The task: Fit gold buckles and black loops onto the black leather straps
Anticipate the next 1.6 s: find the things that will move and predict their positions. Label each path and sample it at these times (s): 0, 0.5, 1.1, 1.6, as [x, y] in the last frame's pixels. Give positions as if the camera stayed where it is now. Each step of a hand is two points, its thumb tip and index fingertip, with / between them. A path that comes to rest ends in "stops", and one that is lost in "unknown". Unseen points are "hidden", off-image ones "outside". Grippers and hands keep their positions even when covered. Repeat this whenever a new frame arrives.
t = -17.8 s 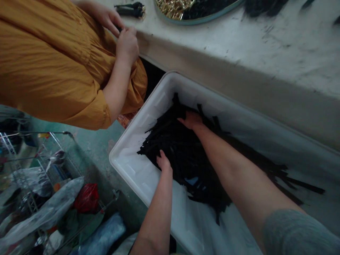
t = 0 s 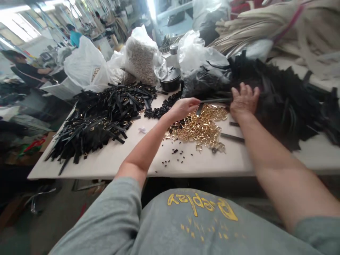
single black leather strap: [214, 101] [209, 102] [214, 186] [177, 193]
left hand: [198, 107]/[202, 104] [133, 162]/[133, 155] [181, 173]/[184, 163] [164, 177]/[163, 167]
right hand: [234, 99]/[232, 91] [227, 108]/[227, 99] [209, 211]/[211, 222] [189, 214]/[189, 226]

